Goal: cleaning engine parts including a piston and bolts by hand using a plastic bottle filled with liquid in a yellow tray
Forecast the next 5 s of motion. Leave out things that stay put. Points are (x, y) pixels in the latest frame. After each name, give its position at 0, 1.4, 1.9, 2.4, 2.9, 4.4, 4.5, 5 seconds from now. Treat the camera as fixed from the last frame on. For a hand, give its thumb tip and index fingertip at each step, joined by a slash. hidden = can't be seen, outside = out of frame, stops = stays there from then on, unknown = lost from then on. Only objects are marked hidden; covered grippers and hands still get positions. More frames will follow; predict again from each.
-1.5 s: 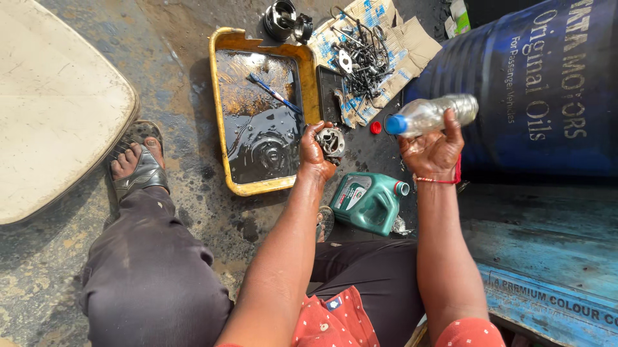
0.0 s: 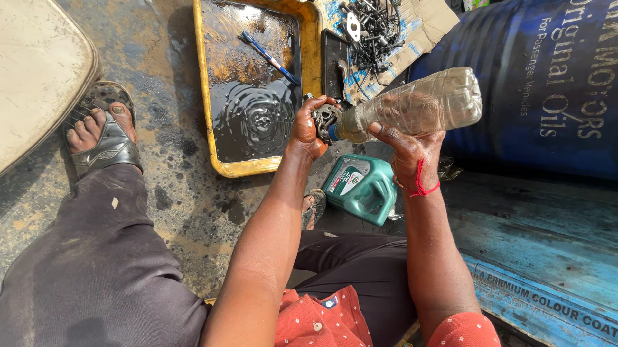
clear plastic bottle with blue cap: (410, 108) (413, 105) (418, 95) (418, 89) (404, 97) (458, 146) (463, 147) (473, 156)
handful of small metal engine parts: (325, 122) (309, 113) (320, 127) (319, 127) (314, 126) (297, 85) (316, 76) hidden
left hand: (321, 97)/(330, 101) (295, 92)/(308, 93) (310, 94)/(329, 106) (301, 89)/(326, 108) (297, 88)/(324, 105) (275, 52)/(301, 66) (296, 41)/(322, 56) outside/(370, 10)
right hand: (375, 129)/(397, 98) (377, 128)/(400, 96) (384, 112)/(410, 83) (381, 103)/(411, 76) (371, 116)/(399, 83) (483, 133)/(443, 127) (488, 134)/(448, 128) (497, 146)/(454, 139)

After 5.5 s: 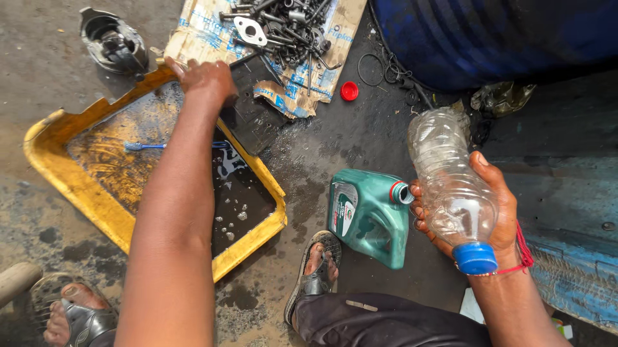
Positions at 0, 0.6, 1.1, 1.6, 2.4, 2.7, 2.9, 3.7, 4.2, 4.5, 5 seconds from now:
clear plastic bottle with blue cap: (452, 185) (461, 179) (355, 251) (293, 293) (235, 308) (278, 255) (289, 242) (259, 244) (223, 271) (238, 268) (268, 245)
black rectangular cover plate with a hole: (251, 106) (216, 180) (187, 321) (170, 239) (151, 255) (178, 232) (190, 240) (241, 257) (207, 248) (187, 240) (160, 256)
left hand: (232, 88)/(222, 74) (195, 163)/(188, 143) (201, 259)/(194, 231) (195, 217)/(198, 203) (183, 223)/(196, 196) (206, 213)/(206, 202) (217, 223)/(212, 211) (240, 230)/(242, 212) (224, 221)/(222, 206) (209, 215)/(207, 203) (183, 222)/(185, 210)
right hand: (487, 154)/(423, 163) (516, 174)/(441, 151) (311, 282)/(336, 222) (251, 311)/(273, 267) (209, 332)/(216, 292) (245, 272)/(259, 242) (249, 258)/(269, 225) (221, 260)/(245, 220) (188, 293)/(204, 248) (200, 287)/(216, 241) (232, 265)/(253, 221)

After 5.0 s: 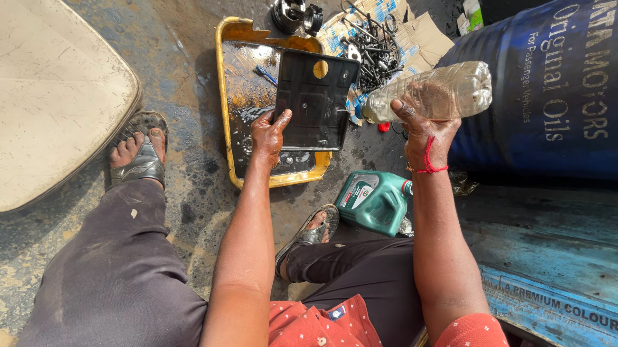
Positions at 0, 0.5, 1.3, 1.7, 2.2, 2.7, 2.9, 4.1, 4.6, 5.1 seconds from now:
clear plastic bottle with blue cap: (427, 95) (429, 94) (438, 92) (411, 100) (428, 91) (403, 104) (428, 96) (428, 98) (412, 101) (423, 110)
black rectangular cover plate with a hole: (314, 101) (310, 102) (305, 97) (299, 99) (310, 112) (303, 105) (308, 110) (298, 103) (303, 103) (309, 91)
left hand: (290, 113)/(289, 109) (286, 114)/(286, 115) (285, 118)/(284, 114) (308, 134)/(315, 143) (313, 146)/(314, 160) (310, 140)/(310, 151) (313, 146)/(313, 156) (305, 144)/(307, 156) (295, 130)/(296, 141) (300, 111)/(292, 99)
right hand: (395, 103)/(419, 85) (395, 105)/(420, 83) (410, 100)/(433, 79) (388, 112)/(408, 86) (398, 97)/(426, 75) (372, 121)/(393, 94) (394, 104)/(419, 83) (396, 103)/(420, 86) (384, 112)/(406, 88) (429, 101)/(415, 99)

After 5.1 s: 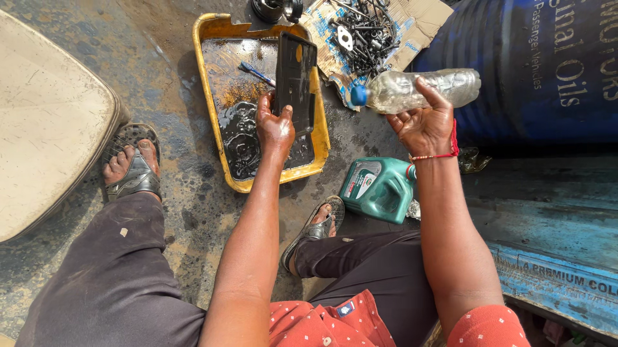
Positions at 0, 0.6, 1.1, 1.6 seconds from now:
clear plastic bottle with blue cap: (417, 91) (445, 94) (465, 100) (462, 108)
black rectangular cover plate with a hole: (295, 83) (322, 83) (278, 75) (360, 34)
left hand: (289, 106)/(279, 94) (292, 117)/(306, 106) (274, 108)/(263, 95) (361, 47)/(324, 46)
right hand: (422, 80)/(409, 79) (470, 82)/(436, 80) (491, 87)/(454, 83) (489, 97)/(455, 93)

